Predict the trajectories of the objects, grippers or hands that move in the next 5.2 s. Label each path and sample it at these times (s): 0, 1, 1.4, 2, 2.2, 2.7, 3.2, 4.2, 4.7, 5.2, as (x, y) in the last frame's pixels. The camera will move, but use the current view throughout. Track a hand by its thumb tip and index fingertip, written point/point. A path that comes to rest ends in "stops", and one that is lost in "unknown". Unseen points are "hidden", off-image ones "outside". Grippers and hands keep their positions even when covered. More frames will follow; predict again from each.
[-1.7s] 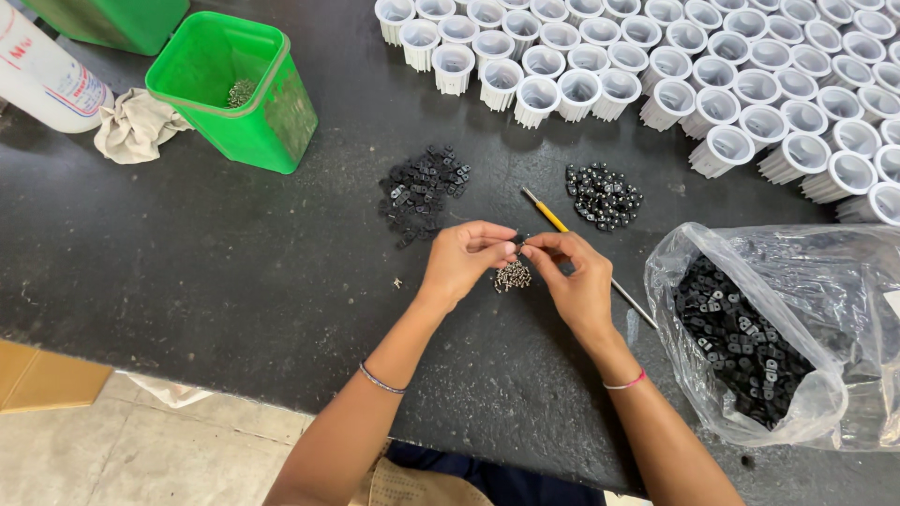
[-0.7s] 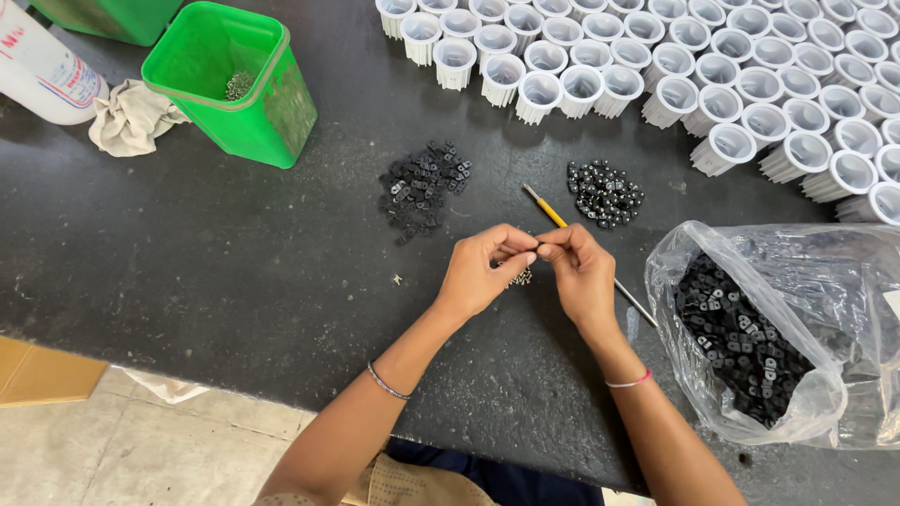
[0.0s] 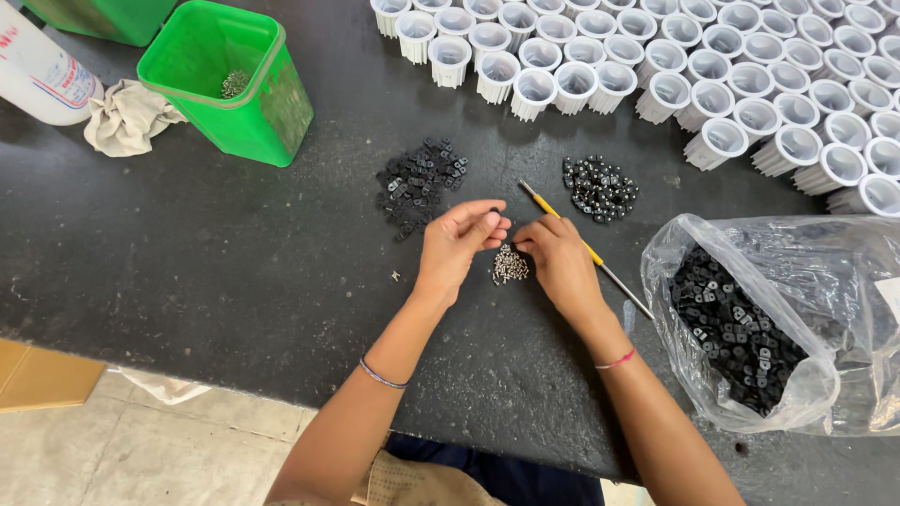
small black plastic piece: (496, 212) (525, 239) (531, 241) hidden hidden hidden hidden hidden hidden hidden
small black plastic piece: hidden hidden hidden hidden hidden (476, 218) (524, 230) (524, 234) (532, 244) (503, 215)
left hand: (494, 218)/(501, 205) (520, 248)/(519, 242) (527, 249)/(526, 245) (420, 200)/(416, 193) (436, 224)/(430, 211) (473, 215)/(474, 213) (514, 234)/(517, 232) (516, 243)/(515, 236) (521, 249)/(523, 240) (495, 217)/(492, 213)
right hand: (525, 247)/(521, 240) (535, 241)/(535, 230) (537, 241)/(537, 238) (577, 214)/(579, 201) (546, 230)/(542, 217) (513, 252)/(503, 243) (537, 235)/(536, 228) (530, 239)/(532, 233) (536, 245)/(532, 237) (538, 245)/(529, 231)

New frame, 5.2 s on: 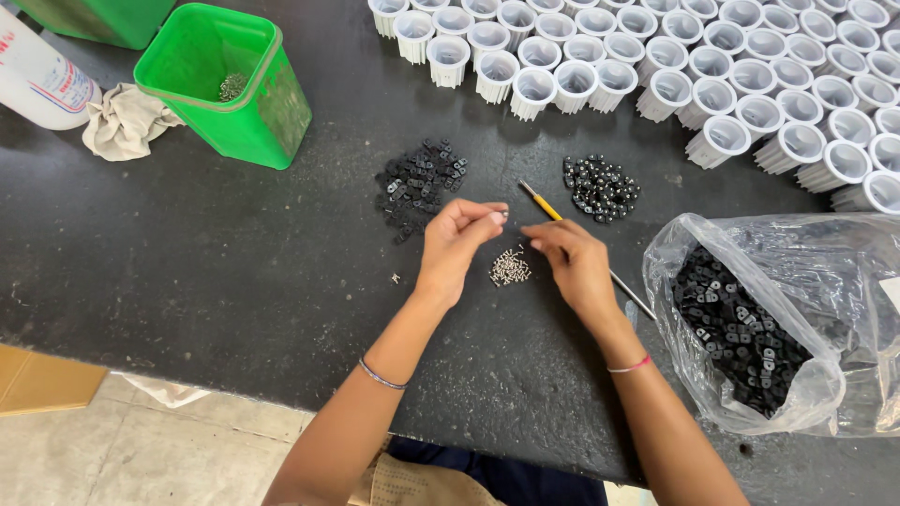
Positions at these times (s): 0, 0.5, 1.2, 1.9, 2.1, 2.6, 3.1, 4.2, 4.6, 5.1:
small black plastic piece: (503, 215) (502, 218) (525, 233) (531, 242) (547, 220) hidden hidden hidden hidden hidden
small black plastic piece: hidden hidden hidden hidden hidden hidden hidden (496, 220) (498, 219) (512, 230)
left hand: (495, 218)/(492, 213) (499, 226)/(503, 211) (518, 241)/(518, 236) (527, 249)/(527, 241) (495, 222)/(493, 210) (427, 206)/(427, 196) (447, 205)/(447, 198) (496, 228)/(491, 219) (494, 226)/(489, 217) (508, 239)/(505, 230)
right hand: (538, 245)/(530, 231) (529, 242)/(526, 235) (534, 238)/(535, 230) (535, 242)/(533, 234) (555, 226)/(554, 215) (578, 220)/(578, 203) (527, 254)/(523, 242) (537, 240)/(538, 230) (520, 245)/(517, 235) (532, 238)/(533, 231)

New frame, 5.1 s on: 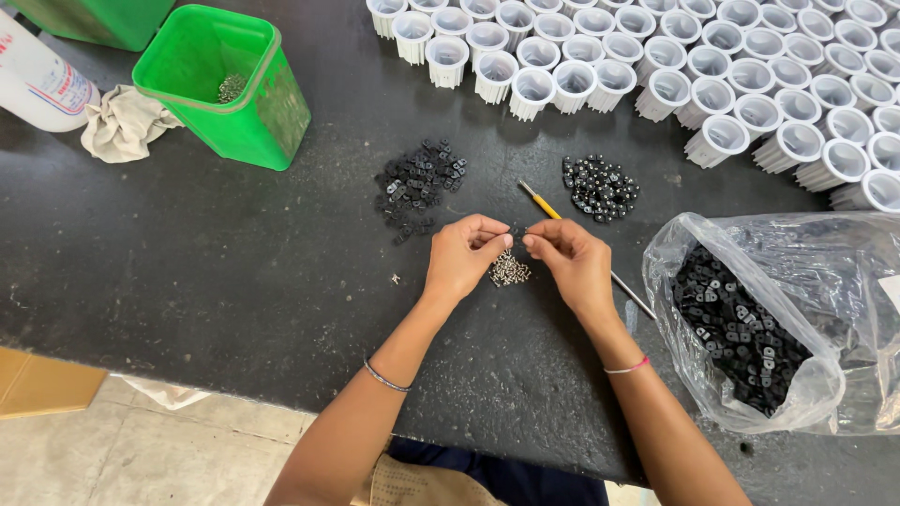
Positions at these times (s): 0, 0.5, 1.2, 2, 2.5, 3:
small black plastic piece: (512, 231) (520, 236) (530, 246) (486, 214) (514, 227) (526, 236)
left hand: (507, 239)/(505, 230) (515, 244)/(513, 238) (522, 251)/(523, 243) (479, 207)/(485, 203) (507, 234)/(509, 225) (519, 245)/(517, 239)
right hand: (531, 238)/(533, 231) (528, 241)/(529, 234) (534, 245)/(532, 237) (514, 255)/(510, 246) (535, 238)/(537, 232) (535, 236)/(537, 230)

